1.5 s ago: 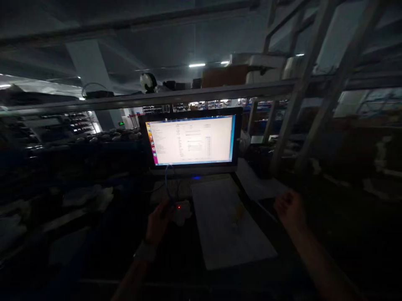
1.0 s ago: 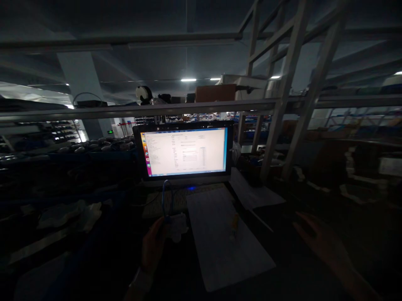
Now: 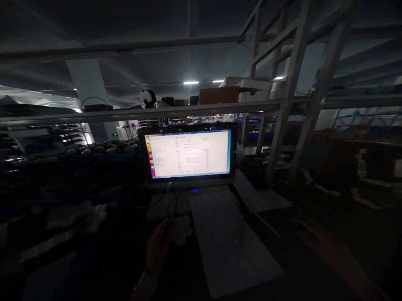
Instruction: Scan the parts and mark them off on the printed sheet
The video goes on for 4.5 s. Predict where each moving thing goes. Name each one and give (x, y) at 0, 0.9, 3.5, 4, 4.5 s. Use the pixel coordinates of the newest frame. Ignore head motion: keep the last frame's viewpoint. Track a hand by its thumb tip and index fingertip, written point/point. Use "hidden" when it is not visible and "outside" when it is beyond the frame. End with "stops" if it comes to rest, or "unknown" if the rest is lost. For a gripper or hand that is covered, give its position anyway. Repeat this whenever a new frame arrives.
blue cable with plug: (168, 198) (168, 198) (143, 204) stops
left hand: (171, 228)/(171, 221) (171, 228)/(171, 221) (162, 226)/(158, 222) stops

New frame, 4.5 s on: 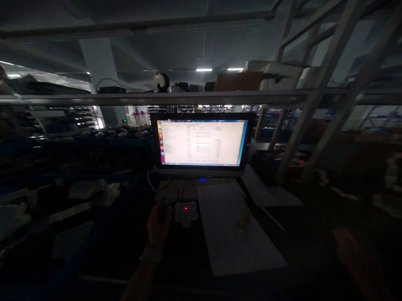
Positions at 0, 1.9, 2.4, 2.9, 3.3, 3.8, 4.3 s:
yellow and white marker: (244, 221) (258, 212) stops
right hand: (334, 234)/(330, 238) (259, 198)/(262, 205) stops

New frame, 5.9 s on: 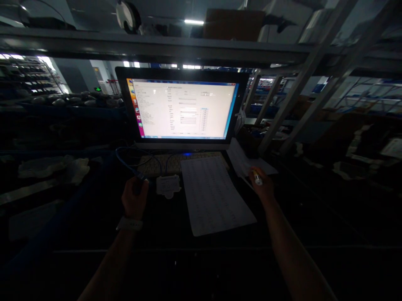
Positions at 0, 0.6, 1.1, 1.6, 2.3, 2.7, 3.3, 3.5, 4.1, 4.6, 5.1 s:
yellow and white marker: (257, 177) (253, 176) (252, 179) (250, 177) (248, 174) (254, 177) (255, 179) (253, 175) (242, 176) (220, 197) (236, 179)
printed sheet: (214, 194) (214, 194) (214, 194) (214, 194) (214, 194) (214, 194) (214, 194) (214, 194) (214, 194) (210, 207) (218, 235)
right hand: (247, 172)/(248, 170) (248, 175)/(246, 168) (243, 172)/(243, 173) (240, 171)/(241, 171) (247, 181)/(241, 165) (246, 171)/(246, 167) (243, 173)/(245, 171) (245, 169)/(248, 166) (235, 177)/(234, 167) (211, 205)/(210, 185) (225, 175)/(219, 175)

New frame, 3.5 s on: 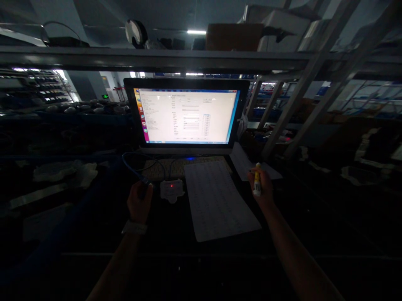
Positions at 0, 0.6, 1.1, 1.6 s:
yellow and white marker: (257, 181) (245, 182) (223, 203) (239, 184)
printed sheet: (218, 200) (218, 200) (215, 212) (224, 240)
right hand: (249, 175)/(251, 171) (238, 182)/(237, 173) (215, 211)/(213, 190) (228, 180)/(222, 180)

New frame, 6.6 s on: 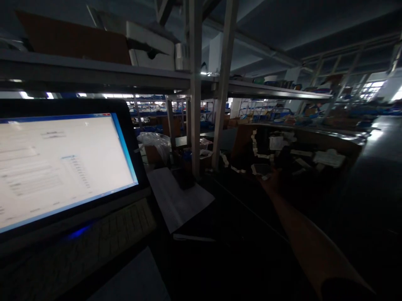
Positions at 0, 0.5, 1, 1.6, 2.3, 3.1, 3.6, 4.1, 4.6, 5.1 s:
white plastic module with indicator light: (264, 171) (263, 176) (171, 241) outside outside outside outside outside outside outside
yellow and white marker: hidden hidden (197, 257) outside outside (160, 250) (153, 266) (160, 224) (160, 233) (124, 262)
printed sheet: (132, 280) (132, 280) (132, 280) (132, 280) (132, 280) outside outside (166, 290) (153, 293) outside
right hand: (256, 175)/(268, 168) (257, 175)/(269, 173) outside/(173, 249) outside outside/(119, 294) (157, 268)/(154, 246) (149, 279)/(148, 257) (150, 234)/(156, 220) (157, 234)/(159, 223) (105, 261)/(113, 249)

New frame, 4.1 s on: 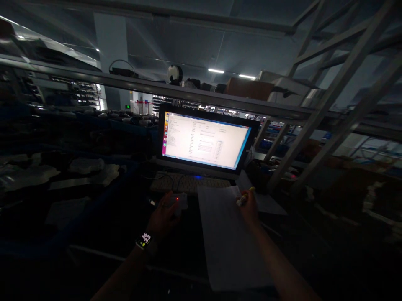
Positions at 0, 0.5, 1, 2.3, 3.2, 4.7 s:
yellow and white marker: (245, 197) (242, 203) (229, 199) stops
printed sheet: (232, 235) (225, 230) (220, 231) stops
left hand: (176, 213)/(178, 203) (175, 213)/(178, 204) (176, 214)/(178, 204) (177, 215)/(178, 204) (176, 214)/(179, 205) (155, 192)/(152, 191)
right hand: (238, 199)/(242, 194) (240, 202)/(242, 198) (226, 192)/(220, 192) (223, 194)/(216, 196) stops

